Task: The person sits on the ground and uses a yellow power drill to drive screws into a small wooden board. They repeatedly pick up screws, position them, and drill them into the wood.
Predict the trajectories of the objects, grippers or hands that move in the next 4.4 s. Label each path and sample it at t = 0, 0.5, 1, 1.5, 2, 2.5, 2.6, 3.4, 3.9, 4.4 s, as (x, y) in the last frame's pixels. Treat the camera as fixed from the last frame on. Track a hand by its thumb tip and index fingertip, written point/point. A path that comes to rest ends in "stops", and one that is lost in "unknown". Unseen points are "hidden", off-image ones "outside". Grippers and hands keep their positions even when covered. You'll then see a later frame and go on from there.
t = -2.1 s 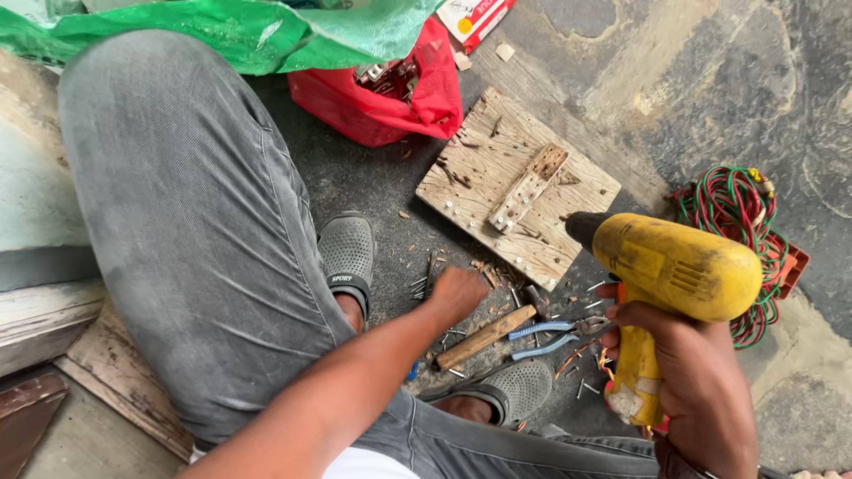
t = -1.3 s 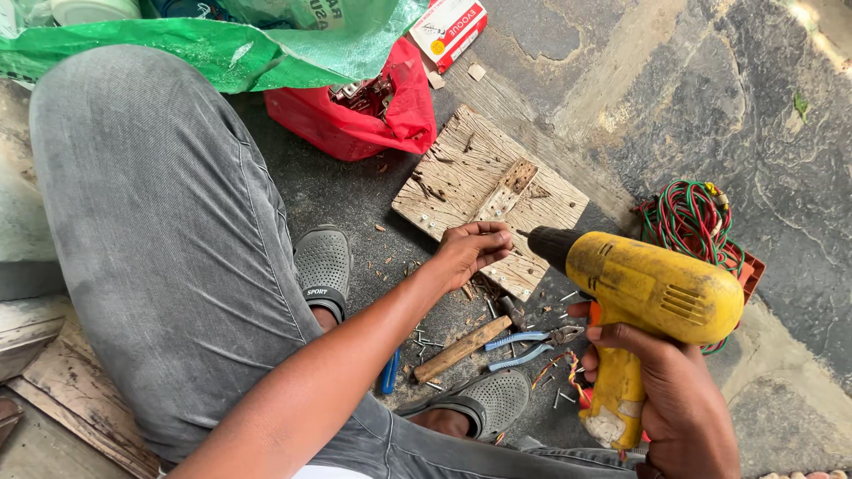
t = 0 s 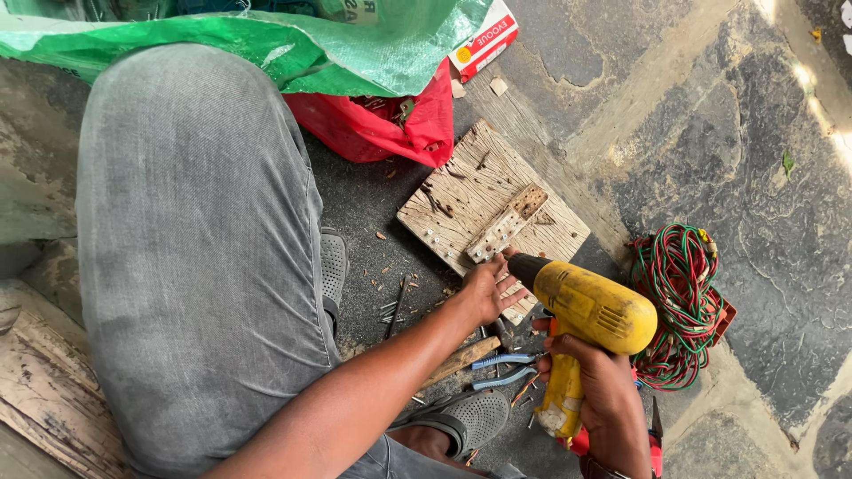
yellow power drill: (583, 319) (580, 313) (582, 318) (591, 312) (567, 291) (565, 269) (558, 267) (548, 266) (557, 269) (598, 284)
left hand: (501, 259)/(515, 253) (499, 256)/(515, 252) (642, 308)/(615, 287) (645, 303)/(615, 295) (486, 216)/(487, 228) (412, 314)/(416, 311) (414, 318)/(417, 315) (427, 286)/(428, 290) (448, 284)/(455, 287) (479, 222)/(483, 221)
right hand: (553, 343)/(552, 313) (550, 340)/(549, 310) (541, 320)/(548, 305) (552, 329)/(561, 315) (540, 315)/(546, 295) (537, 294)/(542, 284) (529, 296)/(535, 280) (521, 294)/(528, 279) (533, 294)/(534, 280) (570, 307)/(564, 275)

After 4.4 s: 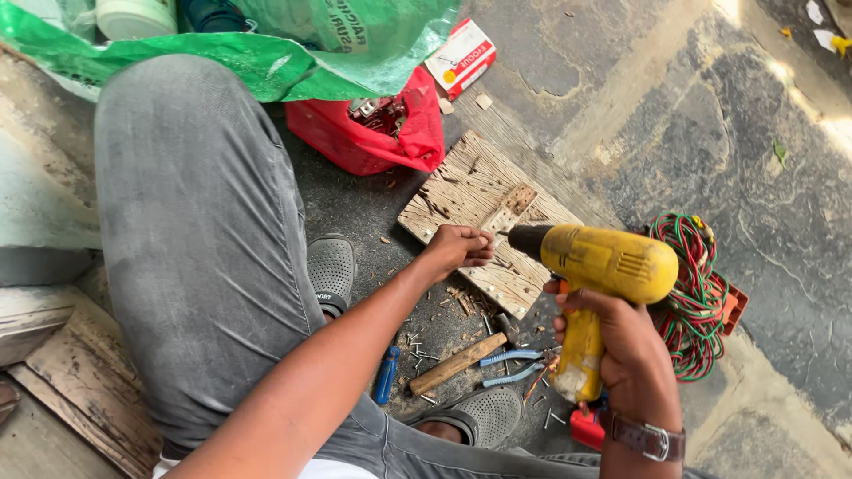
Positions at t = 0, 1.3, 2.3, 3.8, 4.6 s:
yellow power drill: (595, 277) (573, 289) (580, 288) (556, 250) (551, 246)
small metal screw: (494, 234) (507, 254) (510, 257) hidden hidden
left hand: (486, 239)/(490, 239) (507, 257)/(522, 251) (507, 259)/(522, 252) (592, 224)/(582, 224) (442, 333)/(448, 323)
right hand: (570, 301)/(564, 273) (547, 317)/(549, 290) (556, 314)/(553, 294) (533, 282)/(529, 287) (526, 278)/(533, 283)

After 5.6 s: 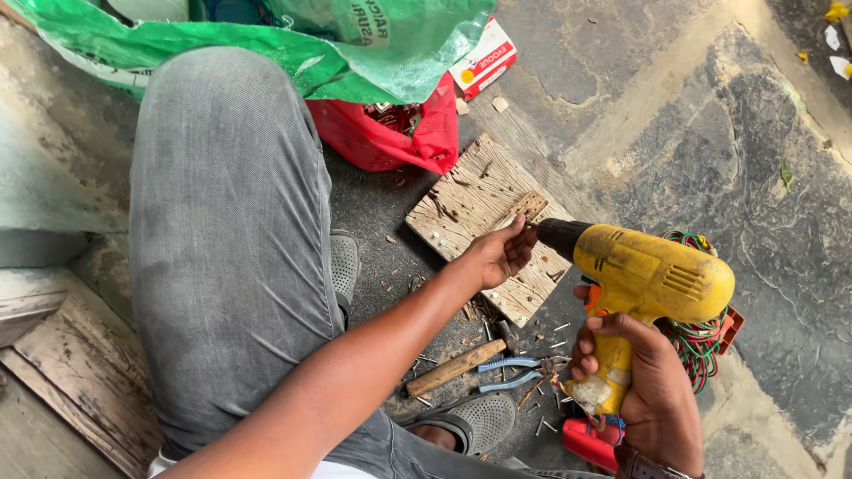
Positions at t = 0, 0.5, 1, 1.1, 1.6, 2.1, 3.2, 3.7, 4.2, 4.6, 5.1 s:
yellow power drill: (634, 290) (611, 286) (581, 277) (584, 279) (584, 269) (583, 280) (665, 275) (671, 294) (645, 294) (607, 278) (605, 275)
small metal screw: (527, 225) (520, 236) (511, 243) (513, 244) hidden hidden hidden hidden hidden hidden hidden
left hand: (521, 217)/(525, 227) (515, 233)/(520, 242) (512, 244)/(520, 246) (512, 244)/(519, 249) (612, 230)/(621, 201) (624, 306)/(634, 267) (432, 339)/(431, 340) (527, 243)/(528, 245) (533, 230)/(542, 233) stops
right hand: (597, 323)/(578, 295) (580, 319)/(562, 294) (552, 313)/(546, 293) (554, 312)/(548, 295) (552, 295)/(541, 292) (547, 301)/(543, 300) (622, 293)/(617, 287) (632, 319)/(612, 299) (605, 320)/(590, 299) (571, 301)/(562, 286) (568, 301)/(562, 285)

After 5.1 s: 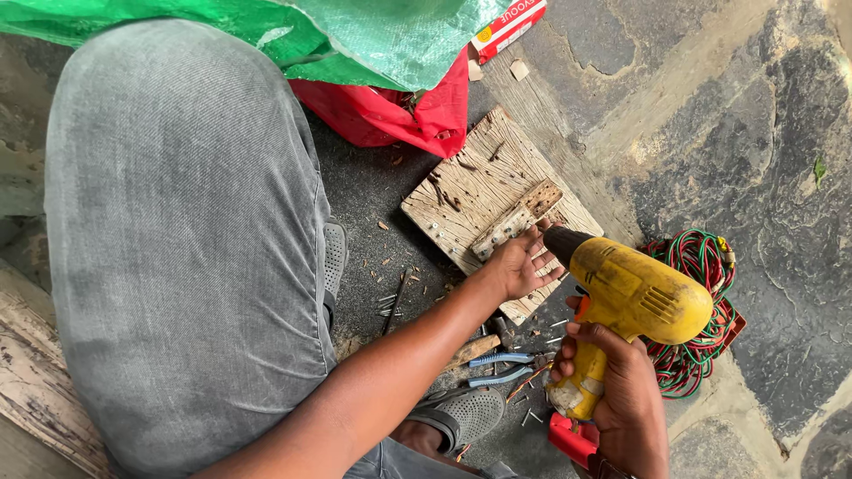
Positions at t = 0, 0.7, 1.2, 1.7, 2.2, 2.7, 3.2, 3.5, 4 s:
yellow power drill: (623, 303) (621, 286) (631, 301) (621, 297) (731, 317) (743, 325) (719, 327) (693, 335) (668, 323)
left hand: (534, 224)/(549, 220) (629, 233)/(604, 200) (687, 335)/(684, 271) (674, 338)/(688, 257) (490, 303)/(488, 303) (435, 332)/(429, 333) (520, 287)/(515, 287) (546, 219)/(552, 219) (552, 221)/(559, 224)
right hand: (578, 328)/(571, 303) (587, 315)/(579, 317) (595, 325)/(594, 324) (578, 308)/(574, 312) (667, 326)/(665, 315) (673, 341)/(674, 329) (667, 349)/(649, 327) (641, 361)/(624, 332) (617, 352)/(602, 317)

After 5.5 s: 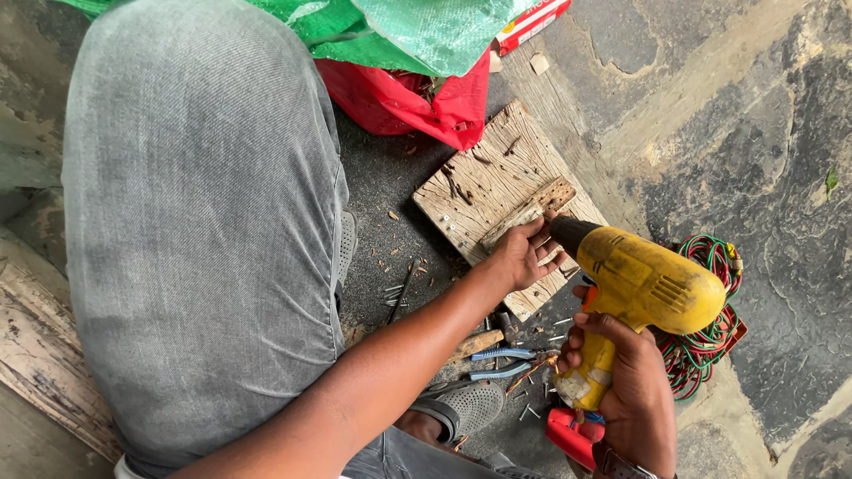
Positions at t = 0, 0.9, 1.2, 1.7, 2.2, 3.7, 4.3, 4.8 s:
yellow power drill: (631, 293) (633, 291) (633, 288) (662, 299) (645, 299) (653, 283) stops
left hand: (538, 219)/(549, 215) (720, 336)/(706, 287) (721, 318)/(702, 281) (566, 198)/(582, 178) (537, 220)/(541, 216) (541, 208)/(545, 203) (743, 309)/(701, 265) (733, 295)/(683, 245)
right hand: (588, 320)/(576, 294) (591, 308)/(583, 313) (590, 308)/(586, 313) (623, 317)/(607, 299) (606, 318)/(590, 307) (615, 310)/(591, 292) (608, 305)/(601, 297) (605, 299)/(602, 297)

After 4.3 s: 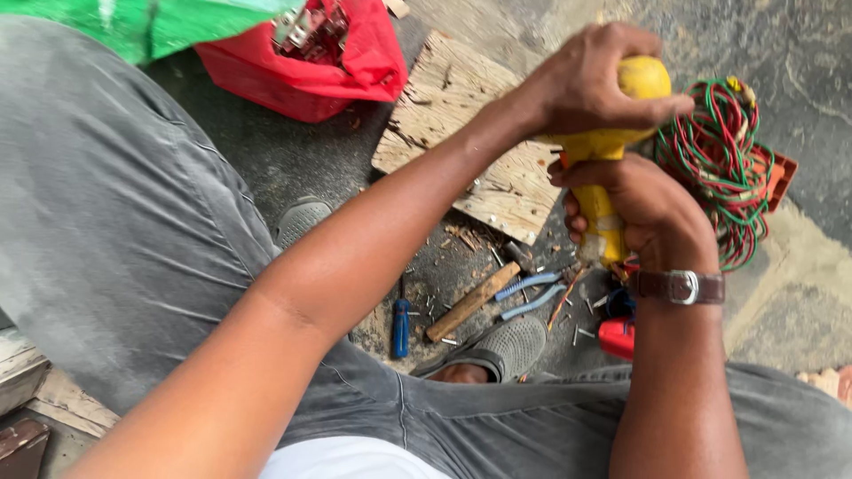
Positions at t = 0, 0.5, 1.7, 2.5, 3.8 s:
yellow power drill: (602, 136) (603, 133) (696, 125) (746, 125) (686, 224)
left hand: (682, 113)/(635, 93) (676, 105)/(613, 84) (448, 285)/(445, 287) (471, 263)/(469, 262) (546, 176)/(556, 175)
right hand: (562, 181)/(557, 177) (559, 177)/(560, 177) (651, 152)/(650, 145) (684, 158)/(675, 156) (640, 251)/(616, 231)

